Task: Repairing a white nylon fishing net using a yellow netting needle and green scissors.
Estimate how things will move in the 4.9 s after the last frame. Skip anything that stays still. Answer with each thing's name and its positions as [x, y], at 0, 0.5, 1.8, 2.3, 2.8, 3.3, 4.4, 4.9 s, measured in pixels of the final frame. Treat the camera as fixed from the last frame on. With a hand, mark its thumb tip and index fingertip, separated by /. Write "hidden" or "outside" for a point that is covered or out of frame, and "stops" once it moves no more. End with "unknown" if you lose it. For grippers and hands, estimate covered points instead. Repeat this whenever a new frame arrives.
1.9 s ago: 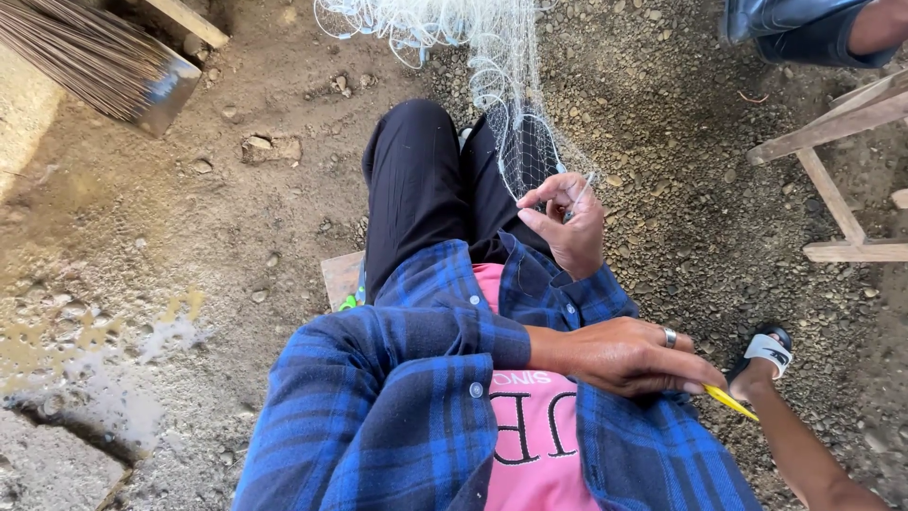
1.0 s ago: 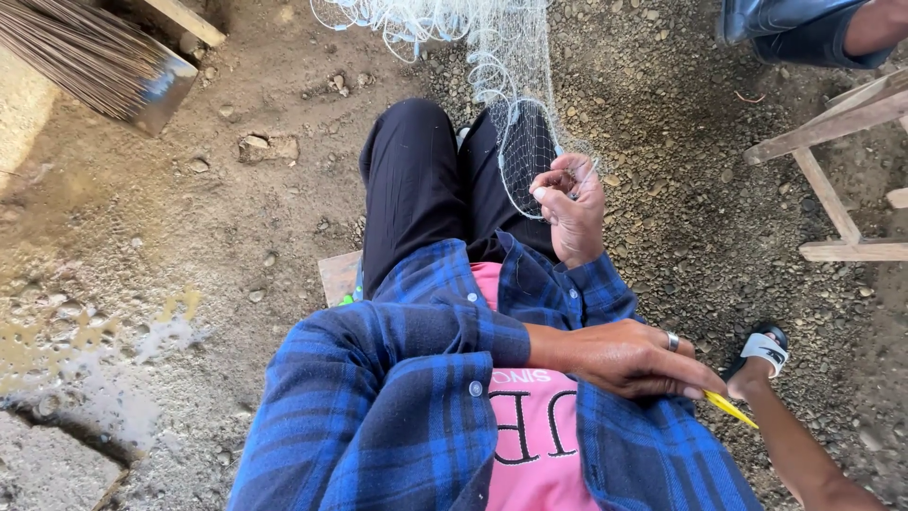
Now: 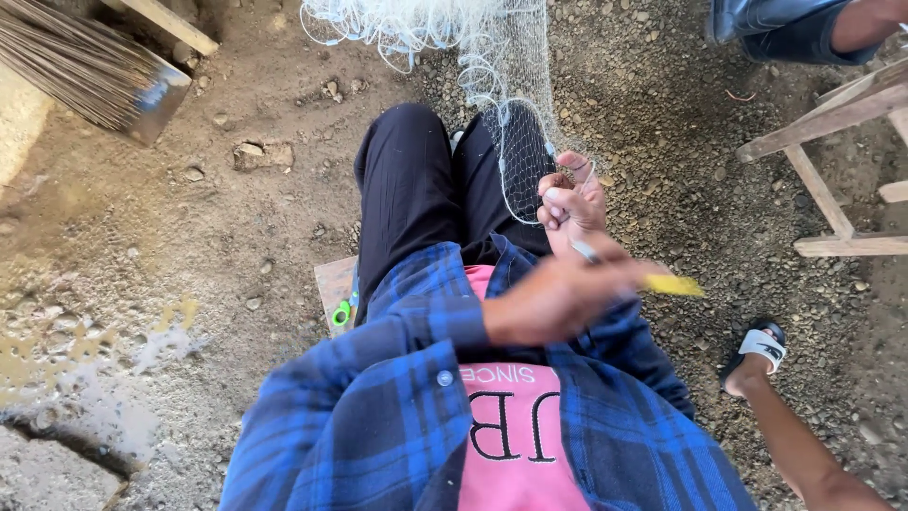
yellow netting needle: [658, 284] [486, 210] [519, 195] [546, 190] [472, 189] [471, 205] [339, 307] [378, 289]
white nylon fishing net: [505, 74] [512, 70] [512, 66] [498, 58] [504, 73] [502, 71] [465, 70] [468, 75]
left hand: [622, 293]/[648, 286] [493, 214]/[513, 200] [520, 214]/[546, 189] [563, 189]/[563, 185] [518, 198]/[527, 199] [522, 217]/[527, 211] [329, 307]/[351, 302] [439, 287]/[460, 272]
right hand: [548, 191]/[563, 161] [553, 199]/[559, 146] [541, 207]/[577, 148] [534, 192]/[567, 153] [540, 207]/[528, 158] [535, 204]/[533, 161] [493, 212]/[513, 142] [483, 216]/[496, 142]

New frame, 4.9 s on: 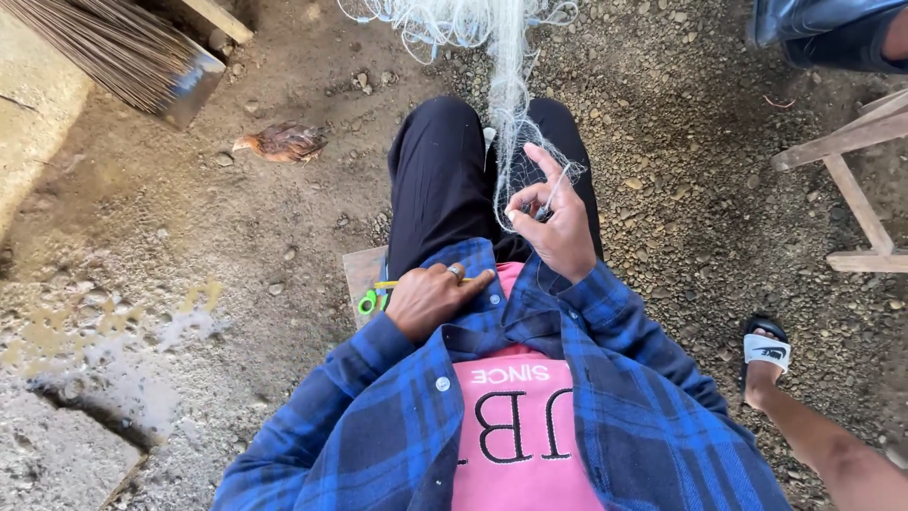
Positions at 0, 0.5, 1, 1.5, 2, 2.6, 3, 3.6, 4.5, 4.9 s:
yellow netting needle: [404, 284] [418, 278] [465, 259] [493, 259] [498, 217] [523, 217] [527, 213] [538, 199] [541, 233] [536, 206]
white nylon fishing net: [508, 74] [492, 76] [516, 70] [522, 66] [534, 62] [533, 62] [529, 61] [534, 58] stops
left hand: [465, 285]/[487, 272] [482, 282]/[505, 269] [486, 280]/[494, 240] [484, 259]/[499, 231] [502, 223]/[509, 201] [514, 224]/[526, 209] [519, 221]/[529, 205] [532, 213]/[538, 181] [534, 250]/[534, 241] [542, 192]/[530, 195]
right hand: [514, 216]/[532, 142] [509, 225]/[532, 153] [532, 212]/[563, 147] [566, 206]/[575, 148] [561, 204]/[575, 149] [551, 213]/[571, 150] [545, 214]/[586, 146] [539, 206]/[599, 151] [547, 220]/[580, 167] [536, 217]/[585, 164]

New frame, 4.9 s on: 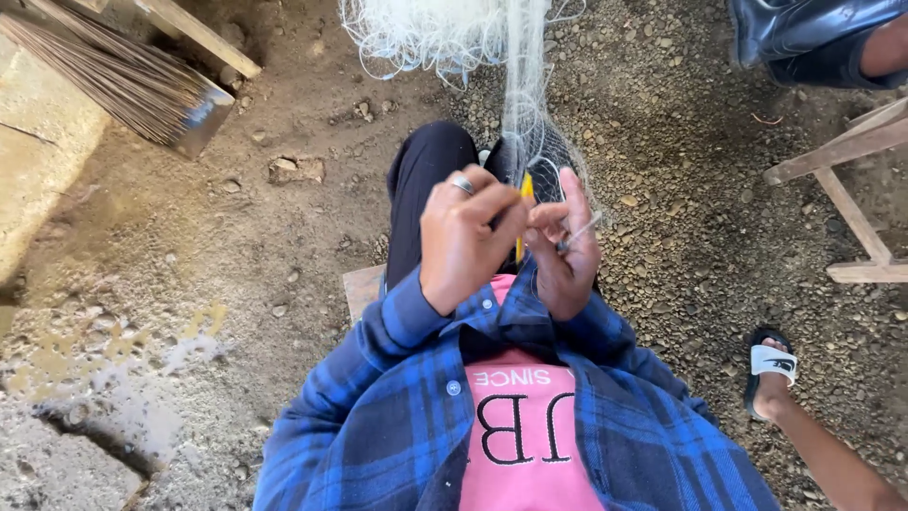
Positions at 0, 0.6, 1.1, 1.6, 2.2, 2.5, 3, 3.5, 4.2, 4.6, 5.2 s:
yellow netting needle: [524, 216] [473, 200] [471, 193] [474, 185] [477, 192] [492, 214] [453, 348] [401, 311] [436, 284] [437, 281] [475, 262]
white nylon fishing net: [524, 80] [520, 88] [518, 89] [513, 91] [514, 91] [511, 92] [492, 91] [489, 93] [494, 92] [508, 89] [557, 96]
left hand: [529, 203]/[518, 206] [514, 209]/[528, 206] [511, 206]/[513, 210] [515, 196]/[518, 202] [515, 202]/[520, 204] [533, 230]/[541, 228] [461, 357]/[479, 356] [475, 298]/[492, 277] [501, 302]/[528, 290] [505, 302]/[529, 294] [509, 269]/[524, 246]
right hand: [527, 228]/[572, 177] [546, 229]/[541, 176] [550, 226]/[542, 175] [549, 223]/[531, 179] [551, 225]/[542, 176] [550, 226]/[543, 176] [516, 232]/[528, 175] [506, 230]/[526, 171] [514, 225]/[535, 171] [527, 218]/[547, 171] [618, 201]/[613, 196]

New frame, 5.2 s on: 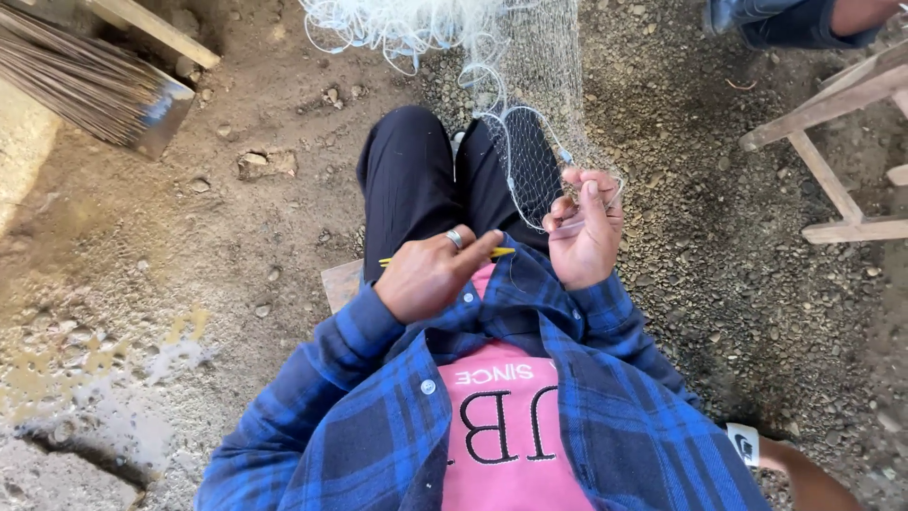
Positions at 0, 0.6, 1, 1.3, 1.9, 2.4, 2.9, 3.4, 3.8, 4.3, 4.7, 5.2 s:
yellow netting needle: [448, 257] [508, 150] [528, 166] [545, 217] [728, 410] [732, 415] [731, 404] [723, 398] [725, 415] [748, 439] [754, 444] [773, 446]
white nylon fishing net: [522, 77] [522, 74] [528, 77] [521, 73] [535, 73] [528, 81] [537, 80] [542, 84] [532, 85] [537, 85] [527, 81] [529, 78]
left hand: [484, 262]/[498, 237] [535, 151]/[542, 173] [565, 179]/[554, 198] [592, 242]/[578, 250] [718, 409]/[751, 410] [720, 405]/[756, 410] [717, 397]/[750, 402] [710, 394]/[745, 397] [714, 408]/[749, 413] [721, 433]/[764, 434] [726, 440]/[770, 441] [747, 442]/[794, 444]
right hand: [591, 183]/[586, 179] [600, 196]/[591, 195] [601, 200]/[591, 198] [580, 203]/[574, 203] [605, 175]/[596, 170] [589, 205]/[566, 189] [619, 200]/[613, 199] [627, 187]/[618, 185] [622, 189]/[612, 190] [613, 197]/[607, 199] [588, 225]/[603, 206] [585, 226]/[612, 206]

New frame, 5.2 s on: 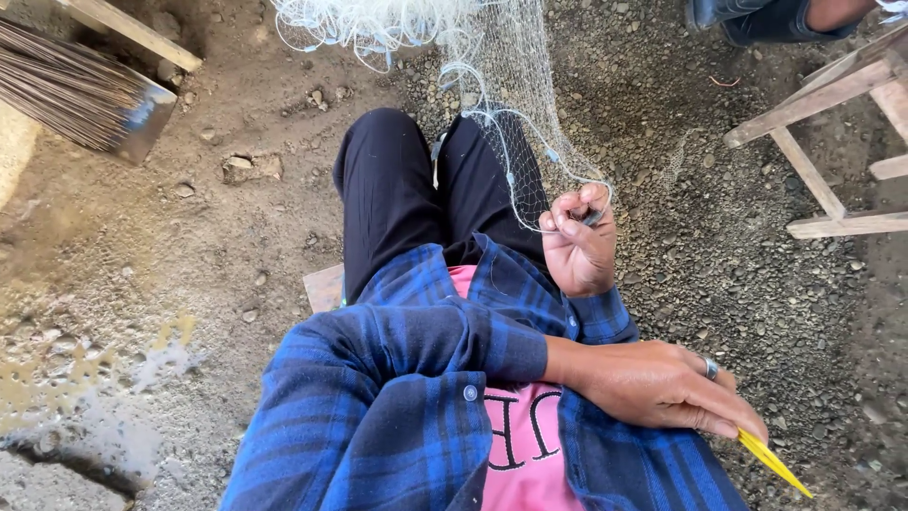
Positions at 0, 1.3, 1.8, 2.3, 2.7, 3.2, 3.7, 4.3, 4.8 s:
yellow netting needle: [748, 440] [767, 413] [493, 192] [482, 212] [485, 212] [489, 209] [503, 195] [484, 193] [445, 237]
white nylon fishing net: [501, 74] [501, 76] [482, 63] [471, 63] [486, 66] [473, 62] [480, 58] [454, 52] [458, 64]
left hand: [722, 436]/[767, 437] [740, 410]/[786, 403] [473, 203]/[496, 190] [462, 226]/[480, 211] [466, 224]/[486, 210] [467, 223]/[489, 208] [482, 209]/[504, 192] [473, 193]/[487, 184] [512, 287]/[508, 279]
right hand: [561, 223]/[587, 201] [560, 205]/[581, 179] [549, 202]/[533, 175] [535, 204]/[542, 164] [532, 208]/[554, 168] [526, 209]/[545, 161] [507, 204]/[566, 152] [498, 200]/[526, 138] [474, 222]/[499, 156]

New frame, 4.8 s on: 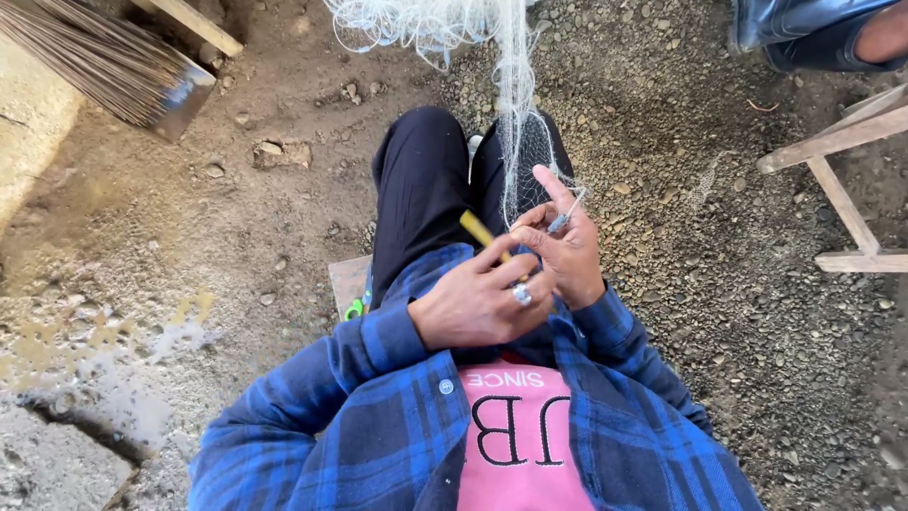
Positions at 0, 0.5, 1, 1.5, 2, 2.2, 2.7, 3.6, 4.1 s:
yellow netting needle: [492, 246] [450, 269] [430, 271] [436, 273] [435, 282] [437, 278] [474, 225] [480, 213] [521, 220]
white nylon fishing net: [514, 77] [495, 74] [501, 73] [495, 74] [498, 73] [505, 72] [510, 77] stops
left hand: [556, 301]/[551, 293] [448, 275]/[459, 251] [495, 283]/[515, 266] [508, 289]/[531, 275] [516, 310]/[535, 304] [520, 304]/[540, 289] [494, 224]/[515, 206] [507, 219]/[522, 212] [547, 230]/[565, 219]
right hand: [513, 232]/[543, 170] [516, 212]/[541, 154] [508, 211]/[533, 159] [514, 203]/[537, 154] [525, 223]/[553, 171] [537, 217]/[559, 171] [549, 215]/[579, 168] [546, 220]/[582, 165] [541, 232]/[564, 178]

